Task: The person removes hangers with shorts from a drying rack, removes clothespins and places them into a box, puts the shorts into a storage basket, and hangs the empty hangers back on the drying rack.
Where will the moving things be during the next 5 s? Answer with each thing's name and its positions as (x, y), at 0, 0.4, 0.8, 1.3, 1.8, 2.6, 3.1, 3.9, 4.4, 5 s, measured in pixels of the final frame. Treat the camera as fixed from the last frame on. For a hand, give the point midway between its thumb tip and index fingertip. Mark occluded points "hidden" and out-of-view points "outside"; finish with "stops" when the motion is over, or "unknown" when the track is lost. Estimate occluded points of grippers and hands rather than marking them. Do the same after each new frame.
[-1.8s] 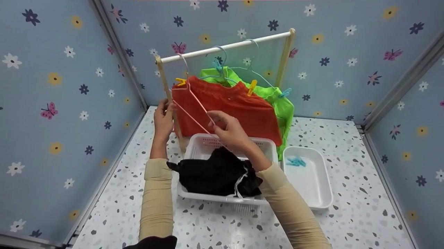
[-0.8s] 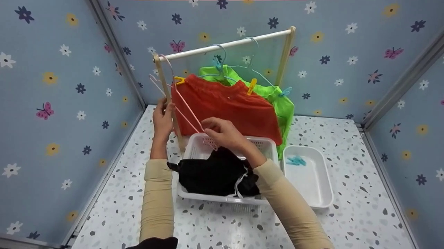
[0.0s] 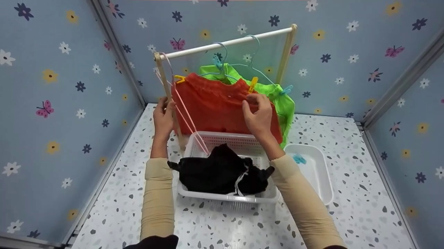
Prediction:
red shorts: (223, 107) (223, 107) (221, 107) (220, 107) (222, 107) (232, 107) (244, 117) (251, 136) (252, 138) (242, 141)
blue wire hanger: (223, 73) (223, 73) (222, 73) (221, 74) (222, 74) (229, 70) (246, 77) (261, 101) (263, 103) (248, 105)
yellow clothespin: (253, 84) (253, 85) (252, 87) (249, 91) (252, 91) (264, 87) (291, 95) (309, 117) (313, 117) (299, 116)
yellow clothespin: (180, 79) (180, 79) (179, 78) (183, 75) (186, 76) (187, 74) (190, 80) (197, 106) (195, 109) (179, 113)
left hand: (166, 95) (167, 95) (167, 95) (165, 96) (166, 97) (165, 96) (166, 96) (165, 98) (160, 109) (176, 111)
right hand: (239, 96) (246, 90) (245, 86) (238, 94) (242, 93) (253, 89) (275, 95) (292, 119) (295, 120) (282, 119)

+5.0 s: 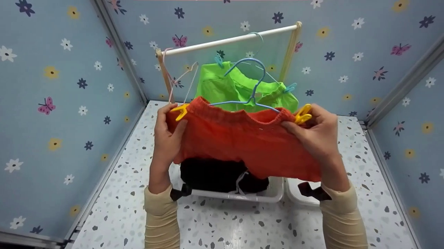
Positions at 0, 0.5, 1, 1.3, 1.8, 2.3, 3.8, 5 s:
red shorts: (244, 140) (233, 149) (224, 155) (226, 157) (228, 161) (228, 164) stops
blue wire hanger: (250, 103) (240, 113) (235, 122) (239, 128) (247, 135) (245, 141) stops
yellow clothespin: (302, 115) (283, 126) (268, 135) (266, 143) (272, 150) (269, 154) (300, 147) (307, 146)
yellow clothespin: (180, 111) (174, 122) (170, 127) (181, 129) (196, 136) (195, 142) stops
left hand: (178, 109) (162, 120) (153, 120) (163, 122) (178, 128) (177, 137) (175, 141) (175, 142)
right hand: (285, 118) (267, 127) (259, 128) (259, 140) (265, 148) (264, 152) (297, 142) (300, 142)

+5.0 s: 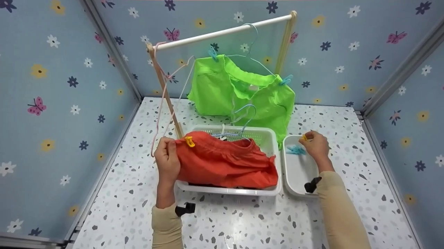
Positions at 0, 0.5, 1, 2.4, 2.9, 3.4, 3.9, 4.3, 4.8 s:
blue wire hanger: (239, 136) (238, 135) (239, 135) (246, 136) (254, 136) (264, 133) (265, 138) stops
yellow clothespin: (305, 138) (304, 142) (303, 143) (301, 148) stops
yellow clothespin: (189, 142) (189, 142) (189, 142) (199, 143) (209, 142) (221, 145) (227, 147) (229, 149) (232, 150)
left hand: (171, 139) (171, 140) (170, 140) (180, 141) (190, 140) (201, 143) (208, 147) (209, 151) (207, 153)
right hand: (297, 134) (299, 138) (297, 140) (301, 127) (274, 139) (230, 146) (227, 148) (227, 146) (232, 148)

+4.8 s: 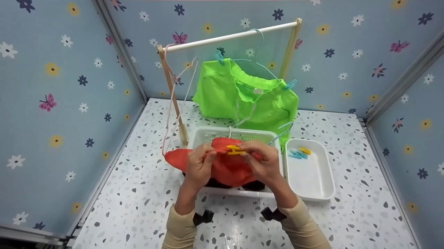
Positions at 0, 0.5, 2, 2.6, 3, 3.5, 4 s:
blue wire hanger: (271, 142) (273, 138) (262, 142) (257, 141) stops
yellow clothespin: (236, 150) (243, 149) (300, 153) (308, 142) (305, 143) (306, 145) (303, 148)
left hand: (212, 152) (209, 152) (203, 151) (201, 149) stops
right hand: (236, 148) (244, 145) (294, 146) (302, 137) (299, 137) stops

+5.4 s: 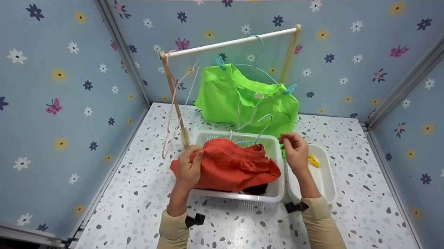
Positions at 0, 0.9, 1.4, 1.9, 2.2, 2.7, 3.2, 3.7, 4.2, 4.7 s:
blue wire hanger: (255, 142) (253, 142) (251, 137) (247, 137) (238, 142) (230, 144) (222, 142) (207, 134) (219, 140) (215, 141)
left hand: (200, 149) (191, 149) (181, 148) (192, 149) (205, 150) (205, 152) (197, 150) (186, 147) (190, 145) (187, 145)
right hand: (278, 133) (254, 145) (258, 137) (258, 136) (251, 140) (249, 144) (268, 144) (287, 146) (276, 140) (275, 147)

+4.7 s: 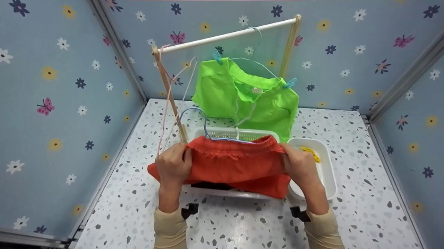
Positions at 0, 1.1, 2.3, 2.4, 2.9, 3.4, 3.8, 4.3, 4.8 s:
red shorts: (232, 164) (231, 165) (222, 159) (222, 160) (227, 163) (231, 164) (241, 166) (236, 166) (233, 166)
blue wire hanger: (213, 139) (211, 128) (221, 123) (224, 125) (243, 138) (271, 146) (284, 148) (272, 151) (273, 152)
left hand: (183, 144) (178, 140) (191, 134) (194, 134) (212, 138) (236, 139) (250, 139) (235, 138) (222, 134)
right hand: (274, 144) (275, 155) (255, 149) (259, 148) (281, 137) (306, 148) (326, 155) (312, 161) (314, 164)

